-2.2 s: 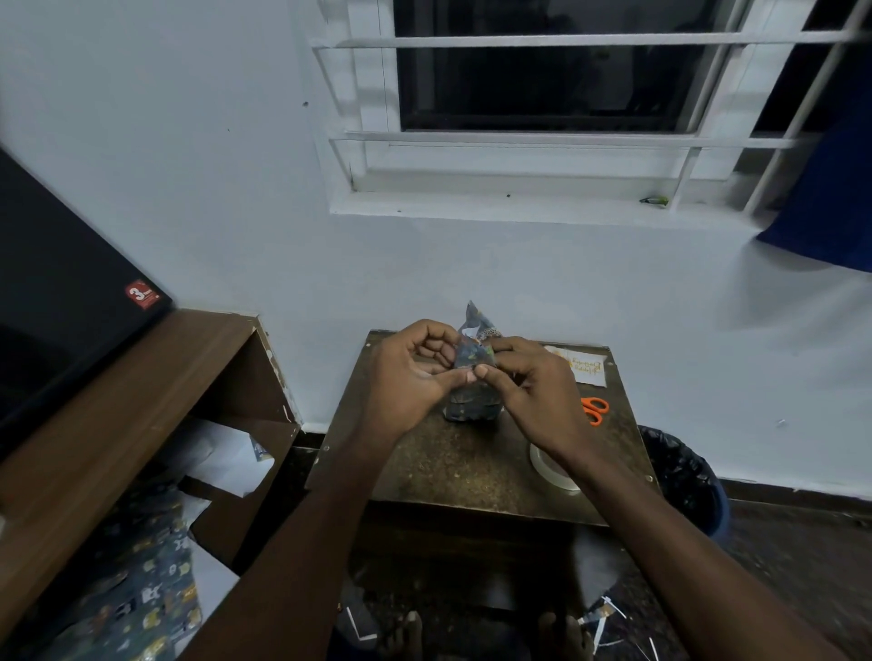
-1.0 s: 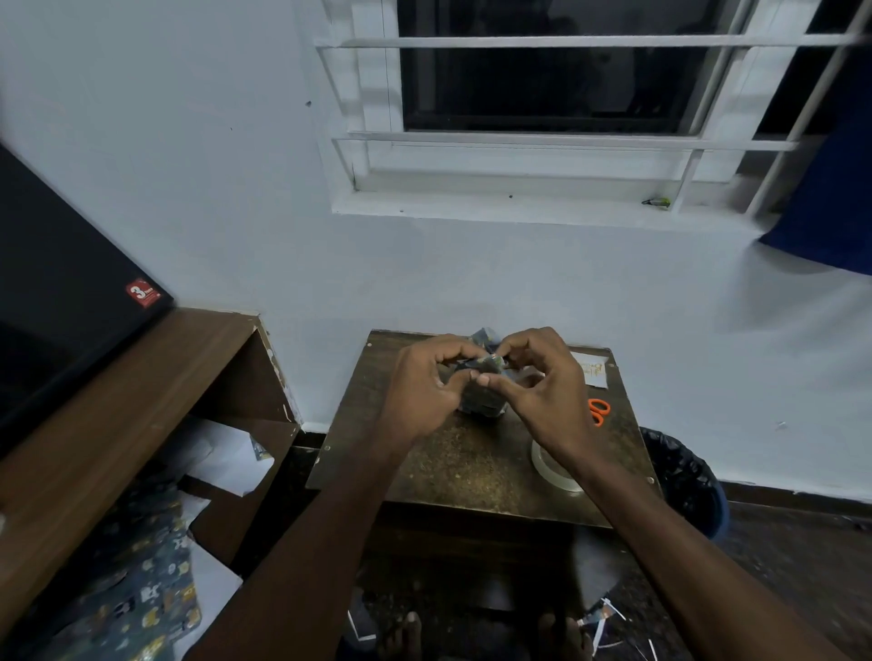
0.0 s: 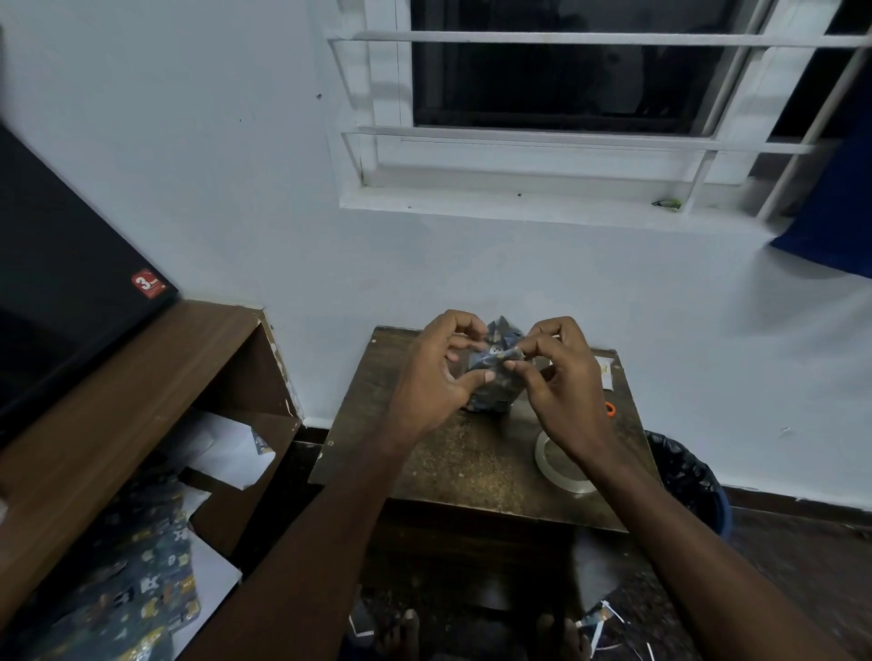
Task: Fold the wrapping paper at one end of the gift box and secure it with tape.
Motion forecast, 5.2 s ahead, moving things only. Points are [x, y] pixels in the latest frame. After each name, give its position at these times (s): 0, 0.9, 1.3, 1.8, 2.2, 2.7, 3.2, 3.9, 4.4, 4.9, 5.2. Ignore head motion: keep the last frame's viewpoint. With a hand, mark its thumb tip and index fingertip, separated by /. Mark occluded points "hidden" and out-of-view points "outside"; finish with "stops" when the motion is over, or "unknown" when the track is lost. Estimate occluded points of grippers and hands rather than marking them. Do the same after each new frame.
gift box wrapped in blue patterned paper: [495, 371] [484, 364] [488, 370] [473, 391] [472, 388] [475, 384] [481, 381] [485, 383] [480, 386] [482, 385] [475, 389]
left hand: [494, 374]/[482, 334] [487, 373]/[480, 342] [494, 371]/[489, 342] [466, 355]/[469, 337] [462, 356]/[467, 340] [468, 362]/[465, 354] [472, 350]/[474, 331] [487, 367]/[487, 336] [477, 363]/[480, 346] [465, 341]/[473, 338] [472, 324]/[476, 308]
right hand: [512, 361]/[513, 357] [504, 361]/[515, 343] [510, 361]/[518, 341] [490, 375]/[486, 344] [482, 377]/[485, 357] [494, 370]/[497, 363] [495, 360]/[502, 366] [499, 357]/[495, 362] [490, 361]/[515, 340] [513, 369]/[502, 360] [499, 376]/[491, 368]

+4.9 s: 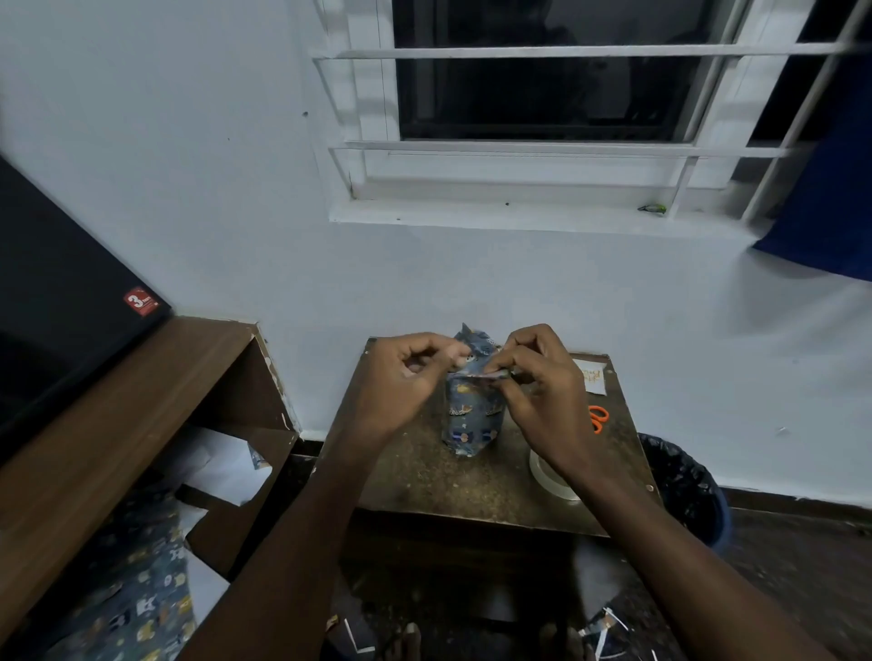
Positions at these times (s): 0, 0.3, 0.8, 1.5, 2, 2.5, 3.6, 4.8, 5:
gift box wrapped in blue patterned paper: [473, 395] [465, 400] [456, 404] [455, 404] [452, 410] [457, 405] [446, 408] [449, 409] [453, 413]
left hand: [454, 352]/[462, 348] [461, 334]/[465, 318] [448, 325]/[461, 317] [429, 302]/[451, 311] [436, 335]/[457, 322] [430, 284]/[453, 309] [447, 317]/[454, 338] [451, 362]/[455, 342] [456, 368]/[459, 337]
right hand: [503, 378]/[491, 369] [489, 385]/[481, 378] [475, 394]/[465, 388] [479, 385]/[475, 382] [478, 394]/[466, 389] [487, 393]/[475, 387] [489, 404]/[472, 395] [477, 387]/[482, 381] [472, 390]/[482, 384]

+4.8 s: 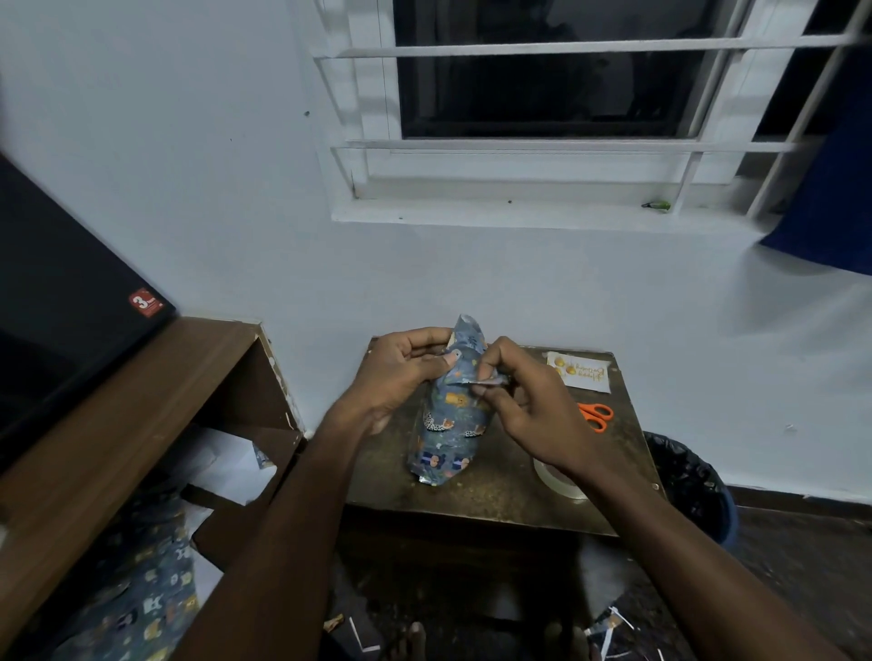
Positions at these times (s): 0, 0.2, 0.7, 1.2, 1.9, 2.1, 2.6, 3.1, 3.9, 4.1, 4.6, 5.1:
gift box wrapped in blue patterned paper: [452, 408] [456, 412] [462, 432] [449, 435] [455, 433] [452, 432] [455, 442] [455, 444] [472, 436] [463, 428] [469, 422] [450, 431]
left hand: [454, 360]/[458, 341] [459, 366]/[462, 335] [450, 344]/[468, 349] [463, 359]/[468, 332] [470, 368]/[476, 333] [473, 371]/[477, 333] [475, 392]/[485, 345] [462, 395]/[459, 350] [463, 374]/[458, 370] [464, 368]/[456, 366] [453, 362]/[451, 352] [450, 352]/[455, 358]

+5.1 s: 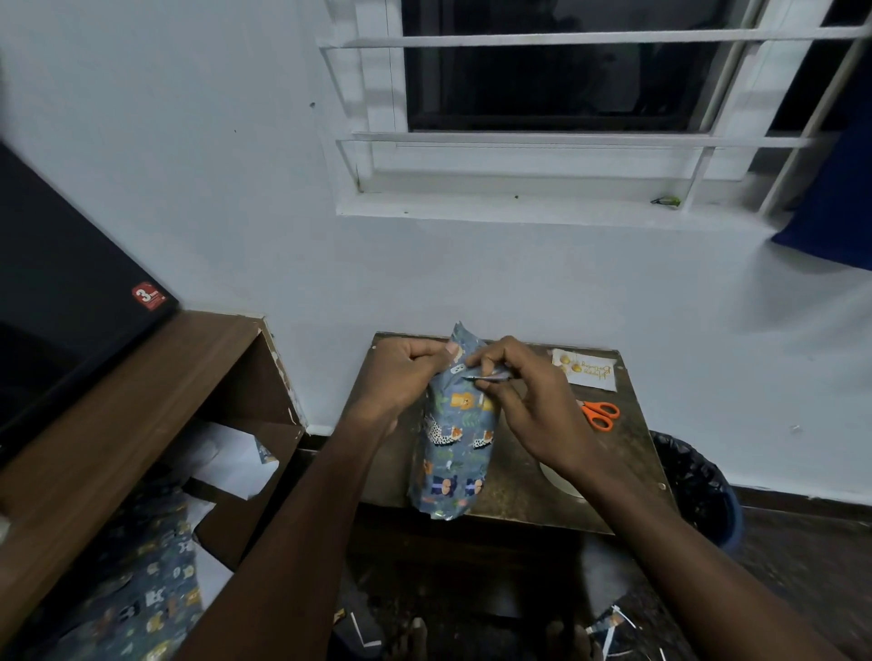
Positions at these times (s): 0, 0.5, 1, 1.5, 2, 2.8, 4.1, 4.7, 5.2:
gift box wrapped in blue patterned paper: [455, 428] [483, 408] [478, 413] [469, 418] [462, 428] [463, 422] [480, 417] [488, 420] [488, 424]
left hand: [455, 348]/[461, 354] [461, 334]/[464, 338] [484, 362]/[491, 342] [498, 332]/[478, 354] [461, 350]/[481, 338] [468, 343]/[481, 346] [475, 356]/[480, 352] [491, 381]/[495, 364] [496, 383]/[497, 361]
right hand: [484, 379]/[487, 376] [505, 370]/[490, 368] [510, 368]/[486, 370] [492, 375]/[479, 383] [477, 382]/[459, 391] [500, 398]/[477, 391] [485, 372]/[521, 342] [492, 386]/[513, 348] [500, 390]/[501, 362]

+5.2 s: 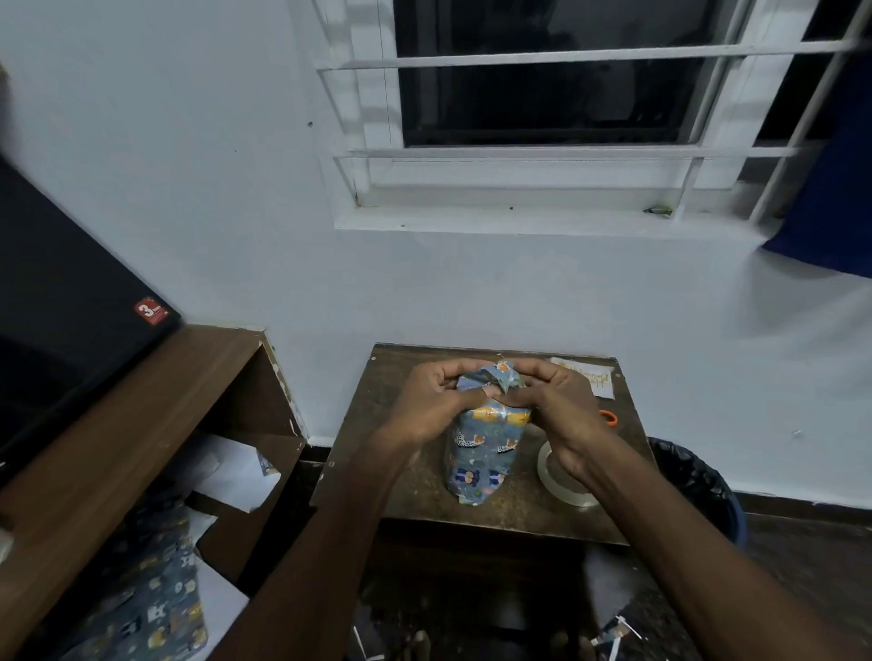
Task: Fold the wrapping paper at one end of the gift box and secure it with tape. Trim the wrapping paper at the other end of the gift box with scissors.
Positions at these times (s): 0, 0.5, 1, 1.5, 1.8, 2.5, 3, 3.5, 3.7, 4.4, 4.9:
gift box wrapped in blue patterned paper: [485, 433] [472, 404] [459, 383] [446, 399] [442, 409] [437, 438] [431, 447] [434, 447] [432, 436] [449, 427] [441, 420]
orange-handled scissors: [604, 417] [604, 417] [604, 417] [604, 417] [604, 417] [604, 417] [604, 417] [604, 417] [604, 417] [580, 418] [585, 421]
left hand: [493, 393]/[493, 371] [488, 370]/[483, 353] [473, 414]/[460, 347] [451, 426]/[467, 355] [447, 433]/[451, 371] [453, 368]/[411, 417] [443, 376]/[435, 391] [443, 378]/[420, 430] [436, 369]/[397, 415] [483, 433]/[473, 395] [485, 425]/[480, 391]
right hand: [496, 400]/[497, 372] [507, 361]/[517, 351] [539, 358]/[520, 362] [522, 362]/[515, 388] [533, 403]/[514, 398] [498, 404]/[499, 398] [486, 441]/[482, 400] [488, 457]/[485, 428] [515, 458]/[514, 454] [593, 418]/[583, 411] [604, 420]/[604, 405]

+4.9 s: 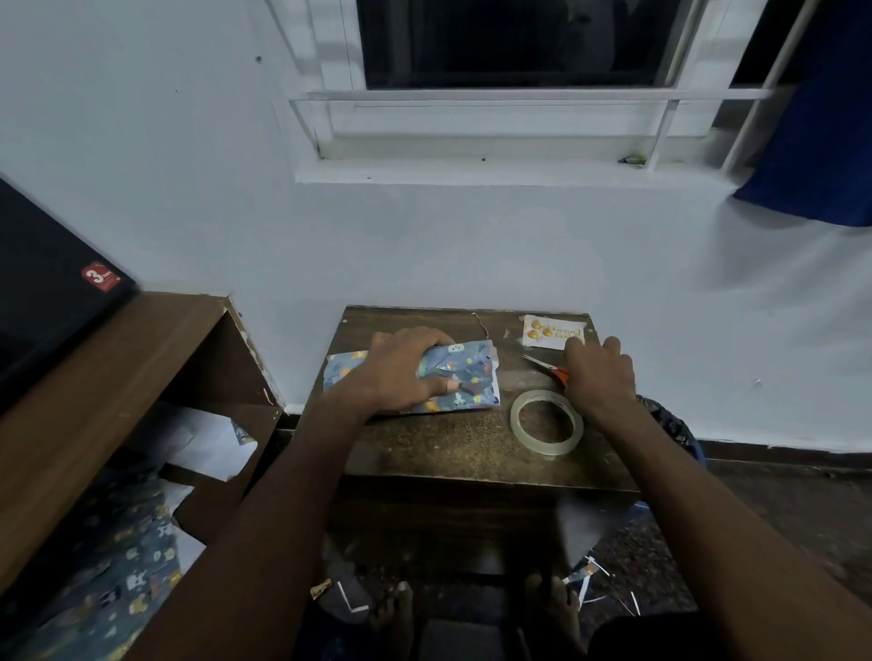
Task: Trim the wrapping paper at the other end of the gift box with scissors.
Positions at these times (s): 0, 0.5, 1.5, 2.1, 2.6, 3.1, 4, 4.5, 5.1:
gift box wrapped in blue patterned paper: [413, 377] [397, 377] [396, 402] stops
orange-handled scissors: [555, 371] [518, 360] [489, 422] [496, 440] [495, 458] [495, 457] [484, 448] stops
left hand: [457, 381]/[452, 347] [449, 415]/[448, 348] [471, 409]/[466, 369] [478, 419]/[474, 389] [473, 406]/[468, 393] [471, 413]/[466, 411] [469, 418]/[473, 417] [470, 421]/[474, 415] [468, 426]/[473, 421]
right hand: [575, 373]/[575, 358] [532, 384]/[518, 367] [476, 420]/[468, 414] [486, 443]/[485, 426] [496, 463]/[487, 462] [484, 454]/[482, 453] [481, 457]/[476, 454] [475, 448]/[471, 451] [473, 437]/[472, 443]

